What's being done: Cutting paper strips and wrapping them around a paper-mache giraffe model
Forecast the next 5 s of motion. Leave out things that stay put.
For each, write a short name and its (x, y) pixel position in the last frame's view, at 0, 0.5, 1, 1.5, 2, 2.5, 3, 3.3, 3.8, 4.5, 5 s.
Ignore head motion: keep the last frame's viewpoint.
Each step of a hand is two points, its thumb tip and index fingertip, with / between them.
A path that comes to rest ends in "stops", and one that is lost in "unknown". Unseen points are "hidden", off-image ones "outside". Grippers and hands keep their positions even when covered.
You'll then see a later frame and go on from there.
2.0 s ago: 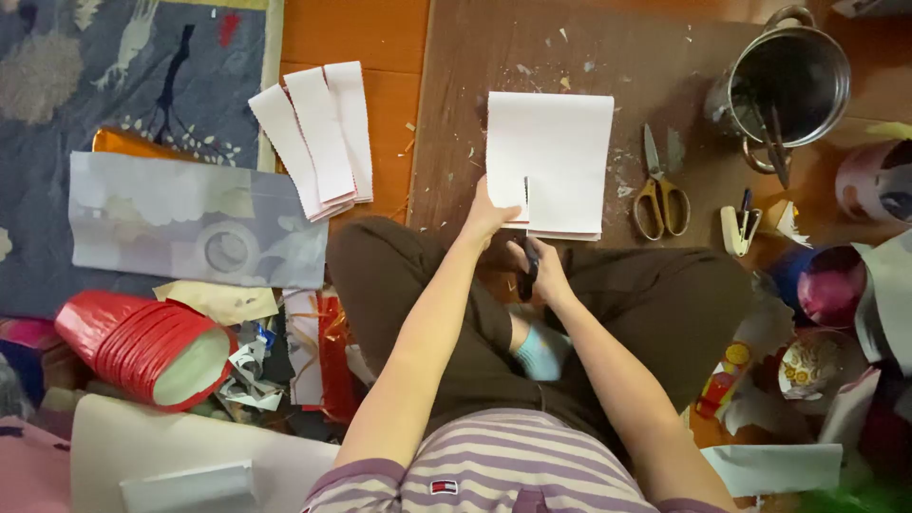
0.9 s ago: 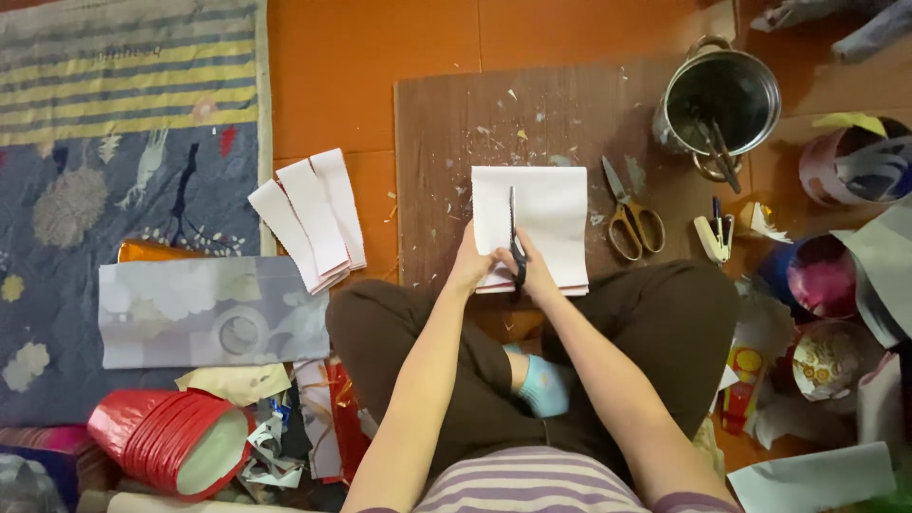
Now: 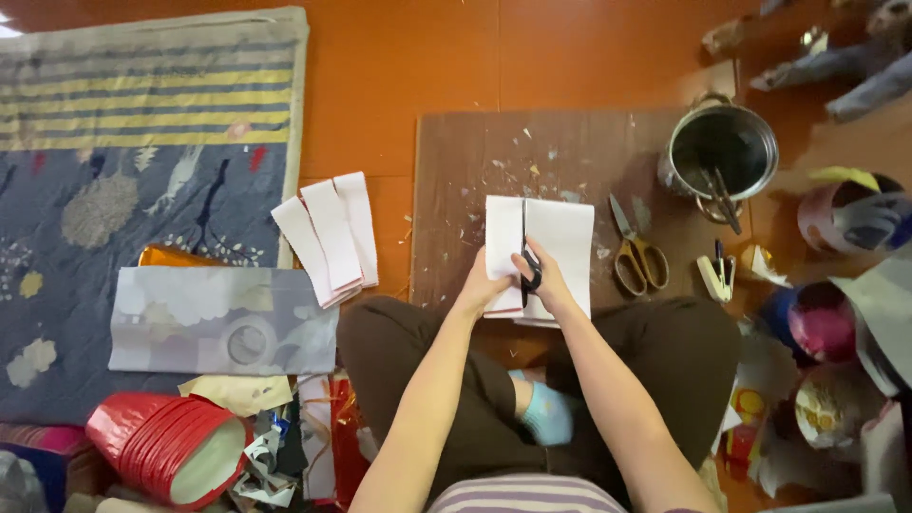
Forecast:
folded white paper strip: (503, 249) (506, 260) (506, 258) (503, 255) (495, 248) (494, 246) (492, 249) (496, 249) (494, 248) outside (328, 259)
left hand: (526, 278)/(503, 238) (530, 287)/(517, 248) (524, 285)/(505, 247) (498, 285)/(490, 252) (495, 276)/(476, 240) (493, 274)/(474, 241) (488, 274)/(472, 245) (491, 274)/(474, 247) (489, 277)/(477, 246) (19, 225)/outside (304, 271)/(264, 256)

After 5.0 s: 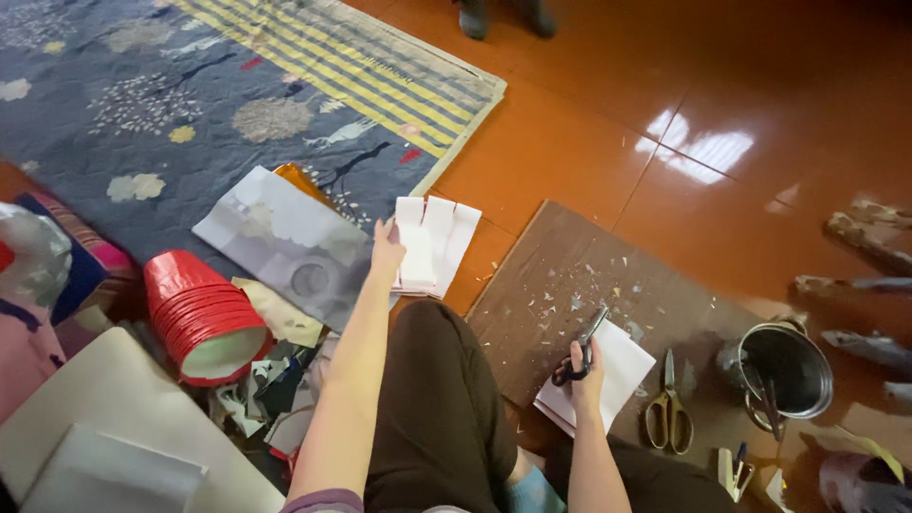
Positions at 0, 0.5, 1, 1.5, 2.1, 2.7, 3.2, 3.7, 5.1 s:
black-handled scissors: (583, 348) (580, 349) (578, 350) (618, 416) (620, 411) (613, 405) (612, 390) (610, 373) (548, 396)
folded white paper stack with red backing: (607, 373) (607, 373) (607, 373) (607, 373) (598, 381) (594, 377) (566, 318) stops
folded white paper strip: (415, 256) (422, 266) (419, 283) stops
left hand: (403, 252)/(380, 222) (462, 299)/(461, 290) (525, 372)/(526, 368) (529, 368)/(532, 366) (540, 387)/(533, 381) (565, 414)/(557, 387) (541, 352)/(532, 327) (542, 357)/(533, 330) (545, 356)/(529, 321)
right hand: (573, 340)/(589, 336) (570, 342)/(586, 339) (566, 341)/(586, 339) (595, 409)/(616, 398) (606, 405)/(612, 417) (598, 401)/(603, 418) (587, 389)/(606, 387) (590, 376)/(614, 376) (527, 399)/(534, 397)

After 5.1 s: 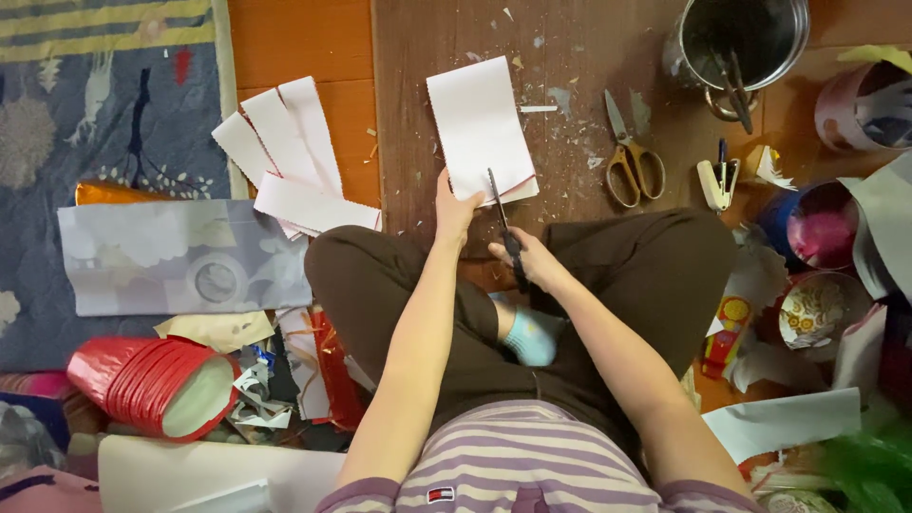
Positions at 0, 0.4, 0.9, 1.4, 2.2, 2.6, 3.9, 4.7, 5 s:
black-handled scissors: (506, 231) (505, 226) (508, 238) (509, 226) (523, 200) (522, 204) (533, 182) (628, 138) (646, 139)
folded white paper stack with red backing: (482, 131) (490, 146) (491, 161) (504, 169) (529, 182) (532, 182) (554, 150) (527, 180) (527, 180)
folded white paper strip: hidden hidden hidden hidden hidden hidden (501, 195) (292, 195) (284, 191)
left hand: (483, 192)/(448, 165) (492, 206)/(459, 175) (487, 197)/(454, 164) (499, 206)/(468, 171) (515, 220)/(491, 179) (513, 221)/(490, 176) (513, 235)/(490, 182) (264, 173)/(252, 167) (294, 198)/(261, 194)
right hand: (486, 251)/(495, 237) (484, 235)/(487, 233) (487, 246)/(496, 250) (491, 233)/(500, 238) (497, 201)/(516, 168) (493, 204)/(515, 171) (502, 186)/(528, 143) (608, 173)/(622, 145) (542, 177)/(568, 171)

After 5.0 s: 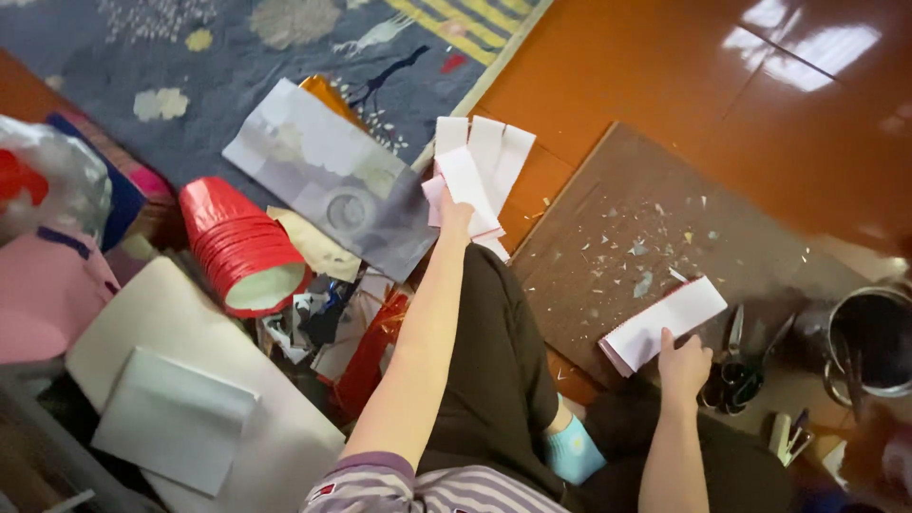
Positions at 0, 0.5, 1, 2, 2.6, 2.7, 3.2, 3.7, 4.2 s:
folded white paper stack with red backing: (663, 325) (660, 310) (618, 227) (522, 180) (555, 200) (576, 207) (664, 313) (685, 341) (700, 343)
folded white paper strip: (467, 192) (468, 187) (481, 186) (490, 157) (482, 175) stops
left hand: (475, 203)/(450, 181) (460, 205)/(441, 203) (473, 196)/(451, 197) (495, 192)/(477, 184) (538, 185)/(531, 177) (565, 203)/(557, 186) (640, 319)/(637, 279) (607, 370)/(658, 359) (716, 375)/(714, 371)
right hand: (668, 332)/(688, 342) (665, 308)/(694, 316) (618, 233)/(645, 213) (532, 190)/(541, 173) (569, 206)/(591, 185) (590, 212)/(615, 190) (667, 317)/(642, 320) (645, 403)/(626, 382) (638, 385)/(664, 367)

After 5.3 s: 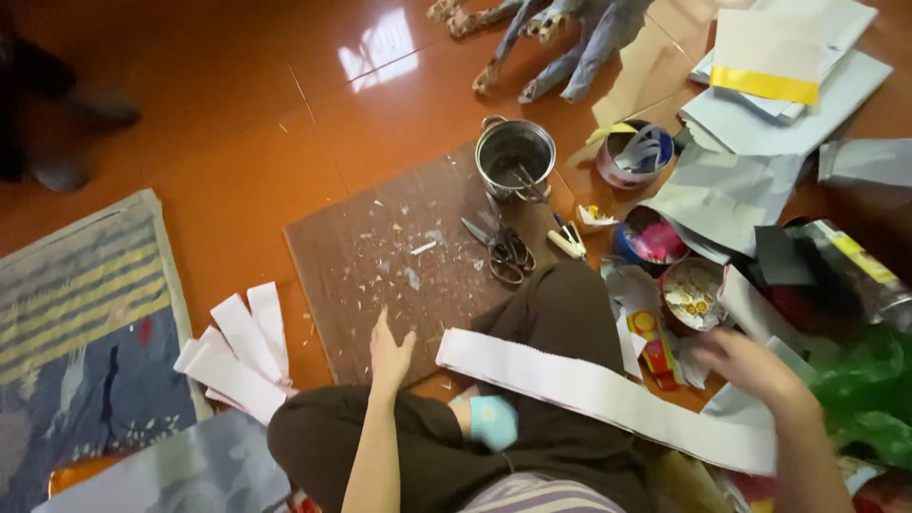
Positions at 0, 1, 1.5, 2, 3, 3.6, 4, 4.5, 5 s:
folded white paper stack with red backing: (606, 395) (606, 395) (606, 395) (606, 395) (606, 395) (606, 395) (601, 393) (615, 399) (594, 380)
paper-mache giraffe model: (606, 21) outside hidden hidden (312, 221) (327, 220) (309, 227) (315, 234) (315, 234)
left hand: (411, 334)/(384, 313) (425, 327)/(401, 307) (431, 329)/(405, 308) (424, 334)/(401, 313) (412, 350)/(406, 332) (381, 285)/(401, 287) (386, 295)/(384, 303) (436, 376)/(431, 363) (454, 380)/(448, 371)
right hand: (695, 358)/(706, 357) outside unknown

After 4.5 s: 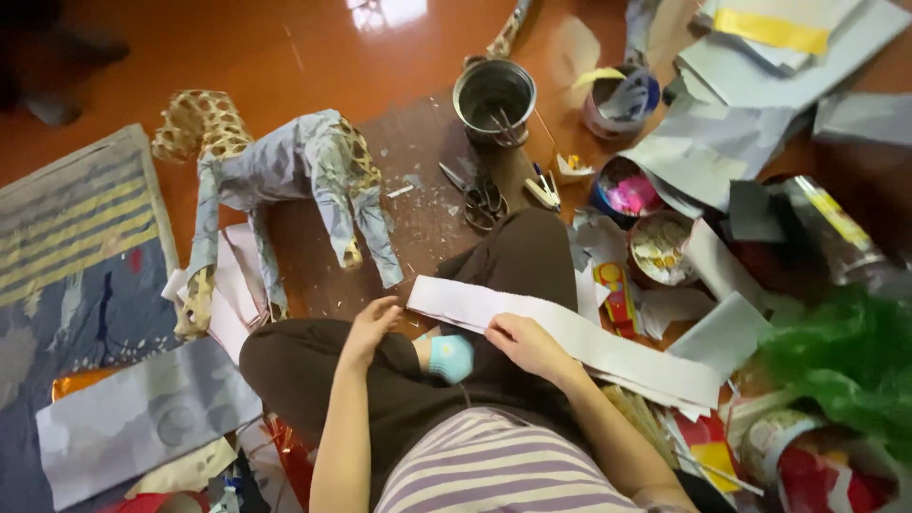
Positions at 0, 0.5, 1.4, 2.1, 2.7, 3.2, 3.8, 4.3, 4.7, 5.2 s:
folded white paper stack with red backing: (563, 335) (549, 317) (490, 297) (469, 323) stops
black paper sheet: hidden hidden hidden hidden hidden (229, 414) (332, 391) (358, 412) (344, 382) (306, 399)
black paper sheet: hidden hidden hidden hidden hidden hidden (347, 374) (394, 286) (407, 270) (421, 245)
left hand: (397, 306)/(394, 295) (415, 311)/(411, 303) (432, 307)/(428, 302) (259, 431)/(265, 425) outside (229, 442)/(235, 439) (329, 406)/(333, 382) (337, 407)/(315, 382) (327, 389)/(316, 382) (280, 402)/(270, 401)
right hand: (486, 328)/(488, 334) (491, 337)/(491, 343) (484, 334)/(486, 331) (447, 296)/(445, 287) (421, 314)/(418, 302) (412, 336)/(401, 332) (366, 375)/(357, 375) (408, 284)/(412, 270) (429, 268)/(427, 259) (436, 261)/(435, 245)

